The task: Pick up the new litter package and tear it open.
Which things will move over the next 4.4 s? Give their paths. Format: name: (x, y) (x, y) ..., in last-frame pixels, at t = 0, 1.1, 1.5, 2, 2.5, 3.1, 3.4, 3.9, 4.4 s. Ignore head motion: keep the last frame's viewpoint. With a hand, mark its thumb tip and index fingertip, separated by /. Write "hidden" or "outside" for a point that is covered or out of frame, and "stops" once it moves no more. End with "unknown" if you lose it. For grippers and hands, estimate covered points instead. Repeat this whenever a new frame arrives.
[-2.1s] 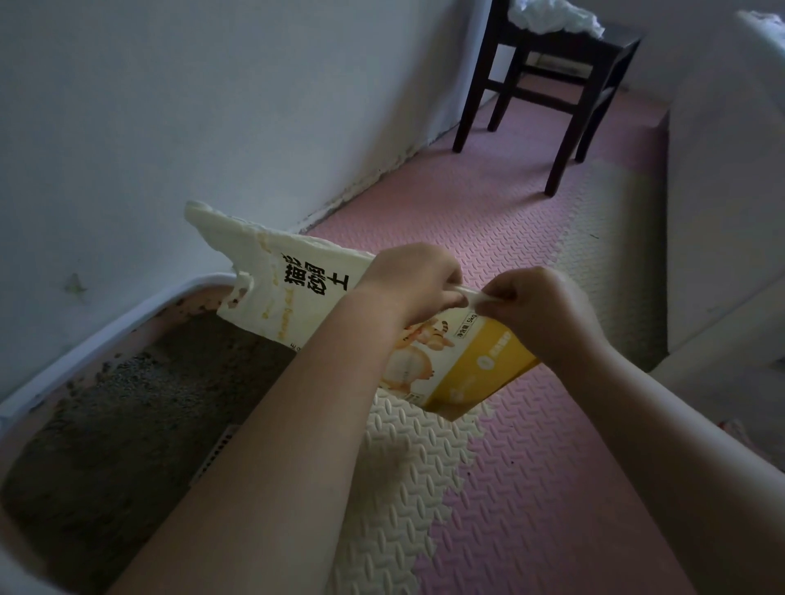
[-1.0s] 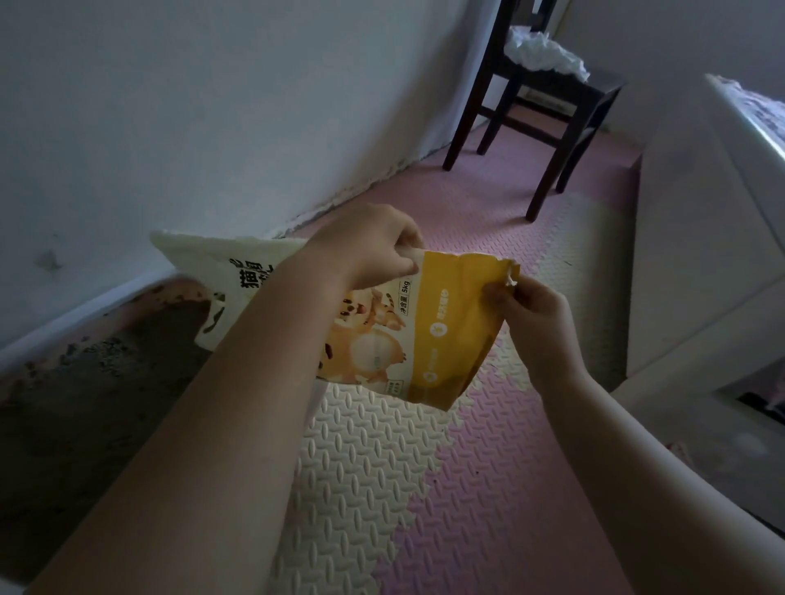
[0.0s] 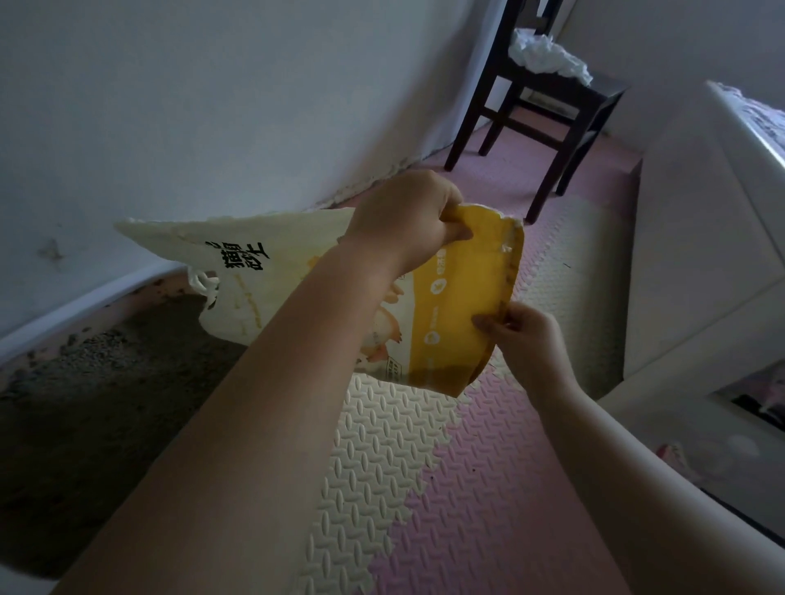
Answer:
white and yellow cat litter bag: (343, 294) (344, 288) (347, 294) (342, 294) (330, 283) (325, 285) (333, 292) (351, 326) (338, 340)
left hand: (476, 224)/(459, 223) (465, 183)/(451, 182) (466, 189)/(452, 187) (461, 186)/(447, 185) (449, 173)/(428, 188) (432, 174)/(403, 191) (449, 192)/(429, 199) (474, 259)/(458, 256) (349, 285)/(339, 286)
right hand: (475, 316)/(476, 315) (494, 285)/(493, 282) (492, 286)/(491, 284) (485, 287)/(483, 284) (481, 277)/(479, 276) (467, 277)/(468, 282) (472, 288)/(473, 296) (506, 279)/(501, 274) (513, 319)/(503, 320)

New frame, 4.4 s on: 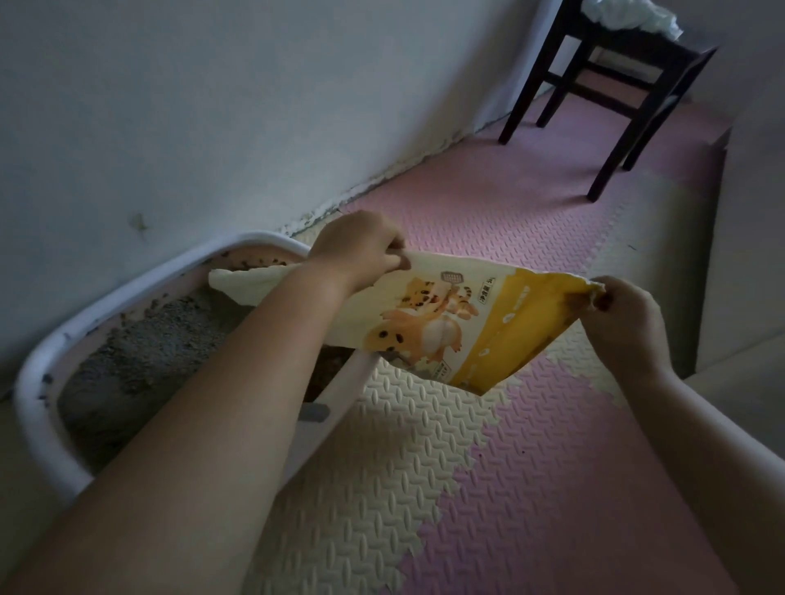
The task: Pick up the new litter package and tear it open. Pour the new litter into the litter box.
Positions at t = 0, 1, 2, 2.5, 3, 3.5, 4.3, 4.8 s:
white and yellow cat litter bag: (399, 314) (401, 336) (408, 320) (420, 320) (417, 314) (425, 308) (561, 309) (613, 331)
left hand: (412, 260)/(402, 260) (362, 260)/(360, 255) (269, 336)/(271, 284) (292, 329)/(287, 285) (296, 315)/(295, 312) (296, 298)/(299, 292) (454, 227)/(469, 209) (554, 237)/(571, 210)
right hand: (582, 300)/(572, 302) (373, 269)/(370, 258) (415, 269)/(414, 267) (415, 272)/(413, 270) (423, 268)/(421, 264) (461, 256)/(456, 253) (662, 304)/(663, 310) (712, 335)/(713, 339)

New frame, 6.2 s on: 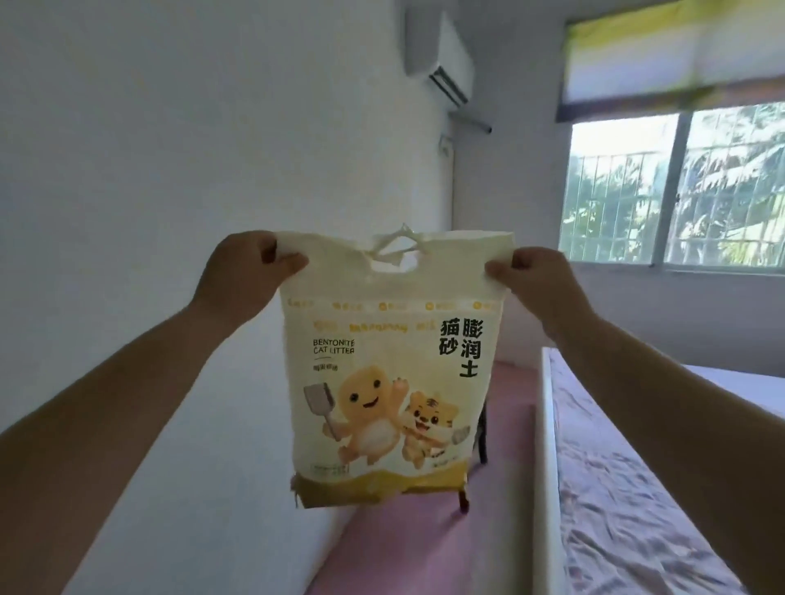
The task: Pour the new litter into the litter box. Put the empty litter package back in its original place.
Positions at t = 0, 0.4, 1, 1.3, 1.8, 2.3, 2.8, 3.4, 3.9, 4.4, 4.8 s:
white and yellow cat litter bag: (392, 366) (432, 360) (413, 312) (393, 278) (404, 288) (401, 338) (387, 393) (381, 453) (377, 443) (405, 334) hidden
left hand: (303, 254)/(294, 262) (297, 192)/(268, 201) (326, 230)/(304, 235) (336, 228)/(320, 231) (360, 259)/(351, 262) (372, 330)/(367, 332) (368, 399)/(367, 400) (363, 462)/(364, 466) (364, 442)/(361, 445) (367, 305)/(353, 305) (360, 253)/(336, 245)
right hand: (487, 268)/(490, 274) (508, 202)/(529, 219) (458, 225)/(471, 235) (433, 225)/(443, 233) (427, 253)/(433, 256) (412, 316)/(414, 314) (398, 369)/(399, 369) (391, 424)/(391, 426) (382, 414)/(383, 419) (374, 300)/(364, 297) (362, 252)/(346, 240)

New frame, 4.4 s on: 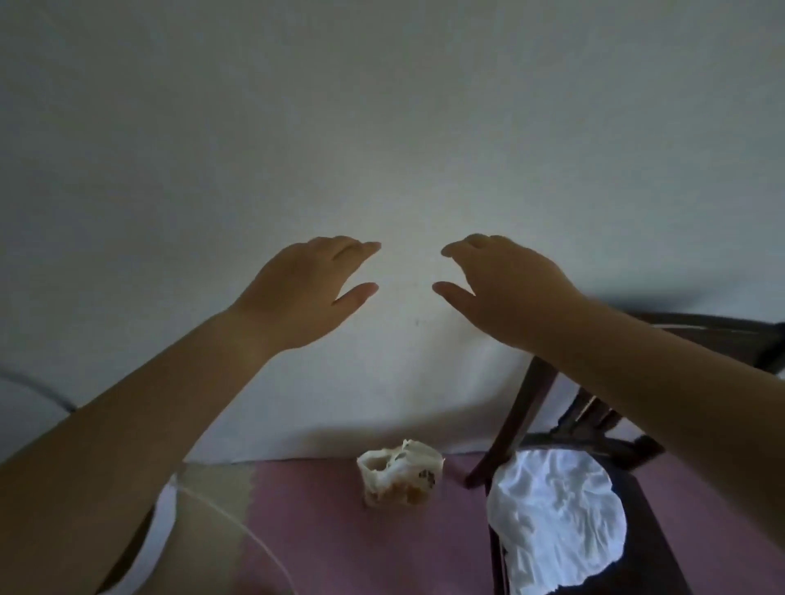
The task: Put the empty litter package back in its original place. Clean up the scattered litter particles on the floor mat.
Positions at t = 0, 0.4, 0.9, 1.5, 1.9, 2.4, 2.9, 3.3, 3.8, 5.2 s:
left hand: (374, 283)/(375, 248) outside unknown
right hand: (435, 279)/(439, 245) outside unknown

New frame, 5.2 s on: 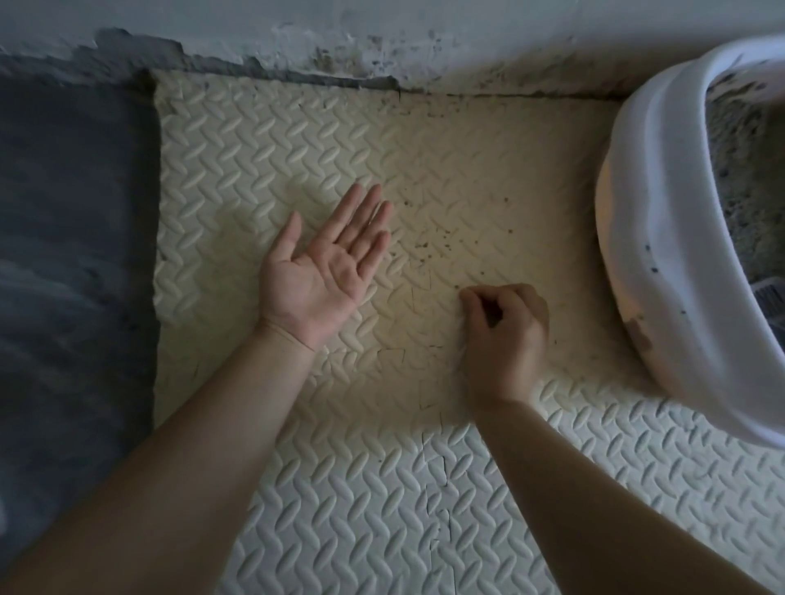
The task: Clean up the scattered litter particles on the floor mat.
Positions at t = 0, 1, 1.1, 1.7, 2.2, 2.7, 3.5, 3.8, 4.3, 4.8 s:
left hand: (313, 218)/(367, 214) (311, 224)/(379, 213) (312, 224)/(381, 212) (319, 230)/(379, 213) (318, 228)/(380, 212) (317, 227)/(382, 210) (325, 225)/(365, 197) (315, 218)/(359, 191) (320, 199)/(363, 177) (325, 205)/(367, 176)
right hand: (468, 292)/(469, 294) (327, 285)/(332, 285) (325, 290)/(330, 283) (430, 265)/(450, 243) (427, 251)/(428, 246) (434, 247)/(430, 248) (366, 281)/(366, 282) (413, 243)/(424, 223) (426, 243)/(426, 243) (326, 255)/(332, 261)

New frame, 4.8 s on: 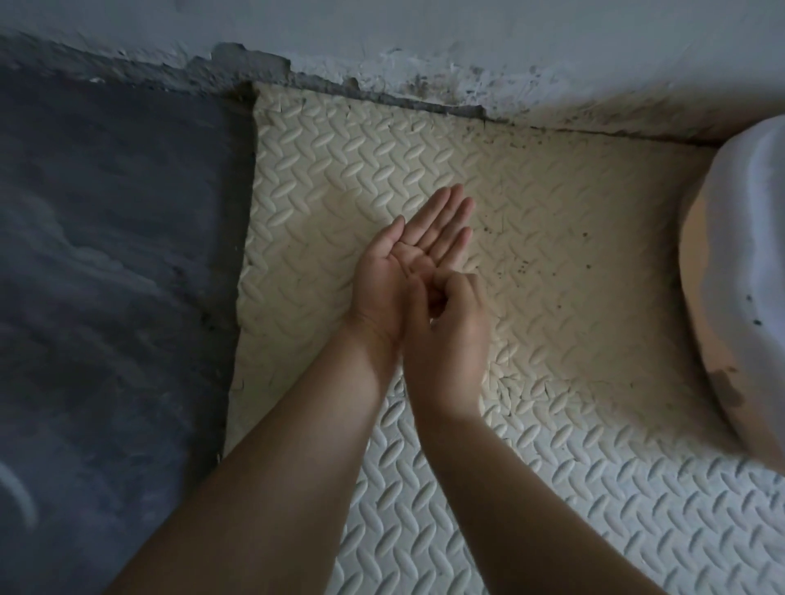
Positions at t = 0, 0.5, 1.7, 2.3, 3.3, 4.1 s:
left hand: (410, 225)/(461, 201) (411, 221)/(461, 199) (386, 242)/(437, 214) (366, 242)/(414, 218) (413, 227)/(464, 211) (421, 225)/(473, 206)
right hand: (415, 275)/(417, 281) (418, 283)/(420, 274) (388, 312)/(391, 299) (476, 299)/(479, 283) (529, 264)/(525, 264) (464, 269)/(461, 272)

